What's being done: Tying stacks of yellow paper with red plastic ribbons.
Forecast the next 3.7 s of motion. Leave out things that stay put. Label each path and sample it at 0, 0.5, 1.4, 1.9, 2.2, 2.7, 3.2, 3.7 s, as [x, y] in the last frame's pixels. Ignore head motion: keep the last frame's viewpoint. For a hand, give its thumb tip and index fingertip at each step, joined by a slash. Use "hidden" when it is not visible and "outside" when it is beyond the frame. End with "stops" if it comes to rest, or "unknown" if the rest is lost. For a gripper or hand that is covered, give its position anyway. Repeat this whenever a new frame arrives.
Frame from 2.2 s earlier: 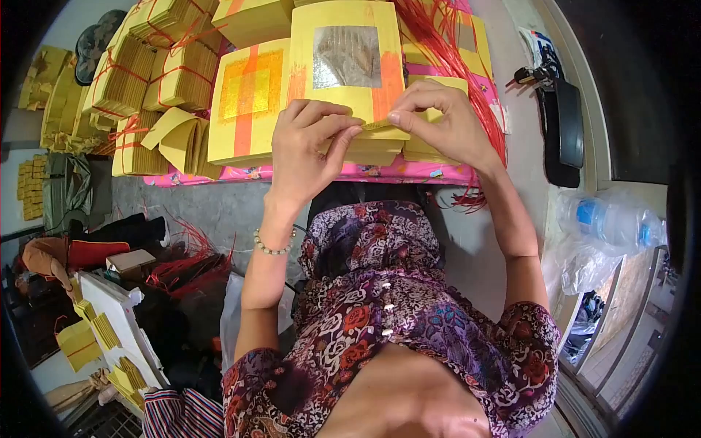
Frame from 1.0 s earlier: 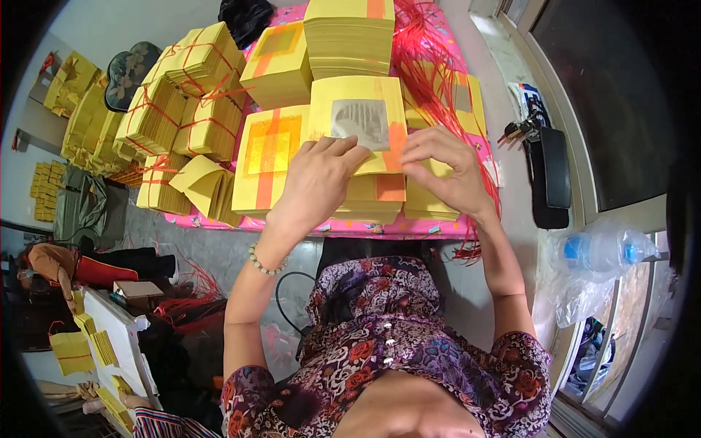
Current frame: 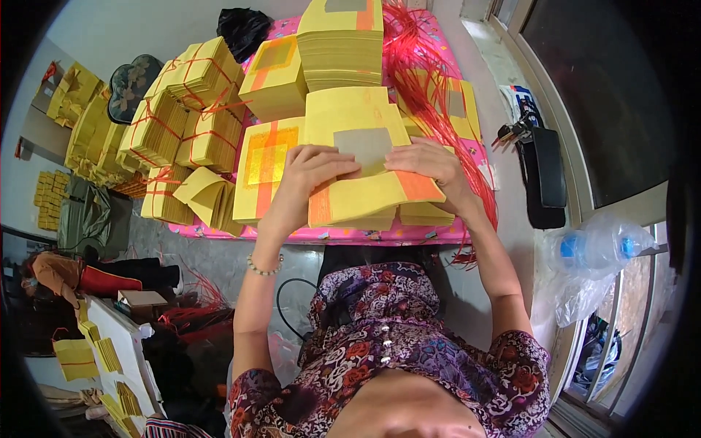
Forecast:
sheaf of yellow paper with silver foil: [367, 162] [352, 119] [390, 137] [408, 155] [429, 176] [445, 189] [452, 190] [451, 207]
left hand: [342, 198]/[354, 163] [345, 154]/[342, 149] [373, 160]/[356, 116] [400, 160]/[385, 135] [424, 176]/[410, 141] [441, 187]/[431, 159] [450, 182]/[443, 156] [451, 203]/[443, 178]
right hand: [407, 185]/[394, 164] [411, 149]/[417, 131] [398, 179]/[407, 128] [428, 161]/[422, 135] [450, 177]/[444, 153] [462, 184]/[455, 166] [469, 180]/[461, 166] [474, 189]/[464, 181]

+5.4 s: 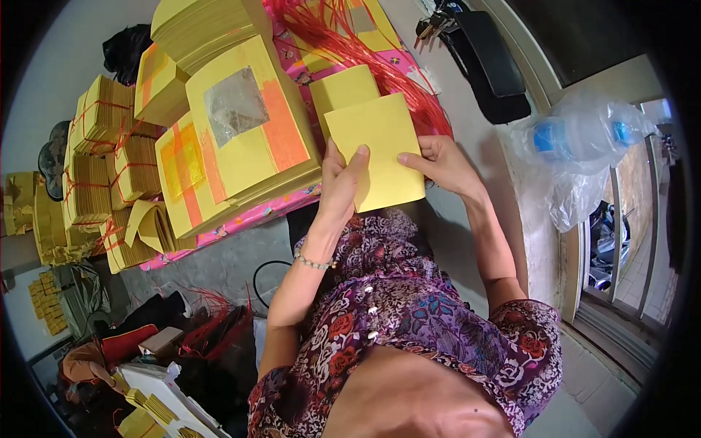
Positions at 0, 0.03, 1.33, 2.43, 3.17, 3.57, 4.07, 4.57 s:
sheaf of yellow paper with silver foil: [376, 151] [375, 151] [389, 181] [349, 108] [350, 112] [336, 111] [304, 120] [304, 120]
left hand: [366, 146]/[356, 125] [365, 145]/[355, 125] [382, 176]/[371, 151] [388, 186]/[384, 147] [383, 173]/[381, 144] [379, 168]/[378, 135] [385, 167]/[383, 134] [392, 184]/[385, 160]
right hand: [402, 160]/[395, 156] [402, 159]/[395, 156] [416, 135]/[410, 139] [365, 78]/[369, 74] [369, 81]/[373, 75] [365, 77]/[376, 50] [360, 96]/[359, 66] [310, 156]/[294, 132]

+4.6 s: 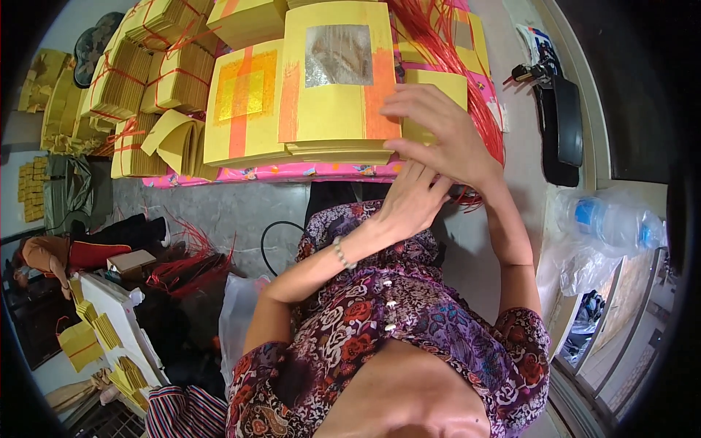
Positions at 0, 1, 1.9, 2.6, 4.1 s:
sheaf of yellow paper with silver foil: [338, 67] [343, 65] [347, 59] [370, 72] [411, 87]
left hand: [444, 194]/[450, 170] [349, 131]/[352, 122] [327, 119]/[354, 81] [368, 143]/[401, 104] [409, 85]/[394, 46]
right hand: [398, 137]/[394, 108] [392, 122]/[395, 120] [402, 119]/[405, 83] [404, 122]/[422, 56] [422, 99]/[433, 54]

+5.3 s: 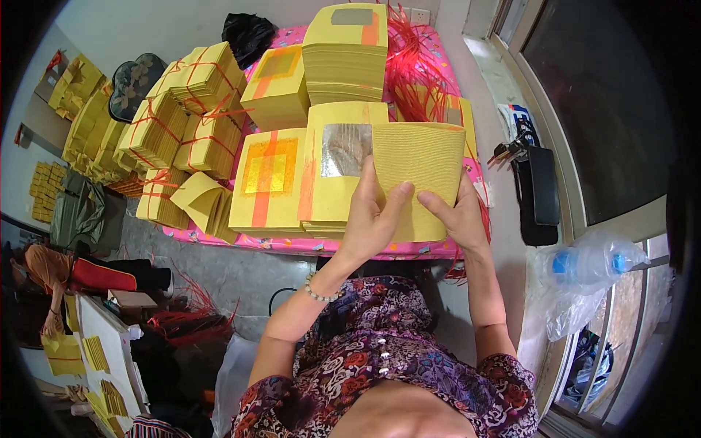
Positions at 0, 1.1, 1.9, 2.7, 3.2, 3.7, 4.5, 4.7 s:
sheaf of yellow paper with silver foil: [416, 178] [411, 161] [434, 179] [432, 169] [429, 159] [441, 180] [431, 182] [427, 185]
left hand: [410, 183]/[400, 152] [405, 145]/[403, 134] [418, 169]/[414, 145] [414, 154]/[414, 142] [413, 149]/[408, 132] [425, 169]/[422, 147] [416, 169]/[411, 137] [426, 227]/[439, 196]
right hand: [421, 195]/[428, 157] [423, 147]/[415, 141] [459, 150]/[448, 145] [440, 175]/[431, 172] [442, 191]/[437, 184] [459, 168]/[448, 163] [432, 166]/[427, 163] [431, 171]/[427, 168]

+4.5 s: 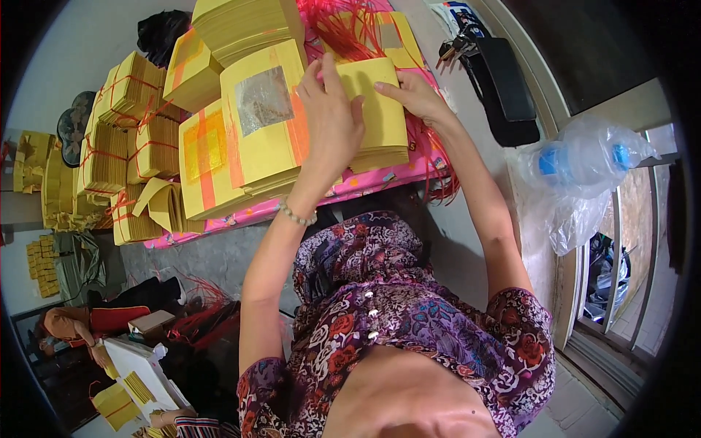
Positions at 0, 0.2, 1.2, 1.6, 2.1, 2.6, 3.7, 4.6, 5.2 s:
sheaf of yellow paper with silver foil: [370, 104] [371, 110] [374, 119] [375, 122] [371, 116] stops
left hand: [351, 96]/[332, 63] [383, 156]/[384, 117] [376, 186]/[388, 151] [380, 185]/[390, 153] [381, 187]/[391, 151] [390, 189]/[387, 146] [291, 159]/[285, 153] [292, 164]/[286, 155] [274, 157]/[282, 125]
right hand: [375, 88]/[371, 87] [378, 94]/[375, 92] [386, 106]/[392, 92] [381, 114]/[385, 84] [383, 114]/[386, 85] [377, 99]/[377, 68] [327, 134]/[331, 133] [323, 136]/[329, 137] [309, 133]/[313, 128]

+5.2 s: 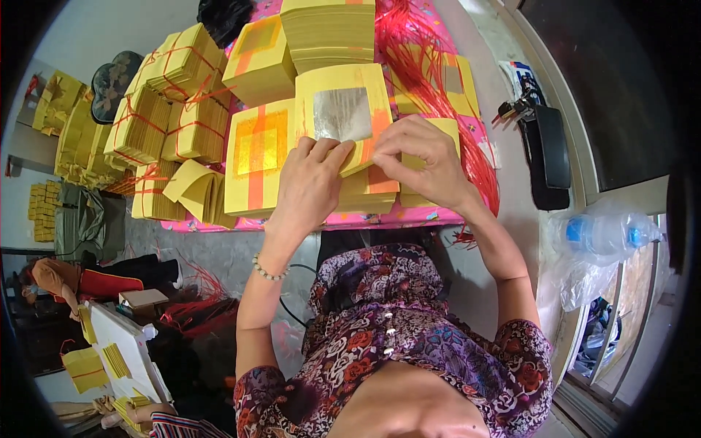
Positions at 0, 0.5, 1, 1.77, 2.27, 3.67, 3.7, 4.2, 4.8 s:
sheaf of yellow paper with silver foil: [342, 118] [377, 113] [388, 127] [397, 133] [403, 138] [432, 148] [432, 148] [440, 172] [439, 179]
left hand: [334, 173]/[350, 145] [330, 166]/[353, 127] [378, 154]/[345, 110] [377, 120]/[372, 92] [389, 126]/[379, 95] [424, 134]/[424, 112] [424, 134]/[423, 113] [431, 157]/[428, 132] [429, 161]/[431, 141]
right hand: [381, 161]/[385, 157] [377, 161]/[406, 80] [390, 171]/[392, 119] [403, 136]/[402, 109] [407, 145]/[416, 103] [453, 131]/[442, 122] [455, 129]/[444, 121] [474, 135]/[464, 130] [468, 172]/[457, 165]

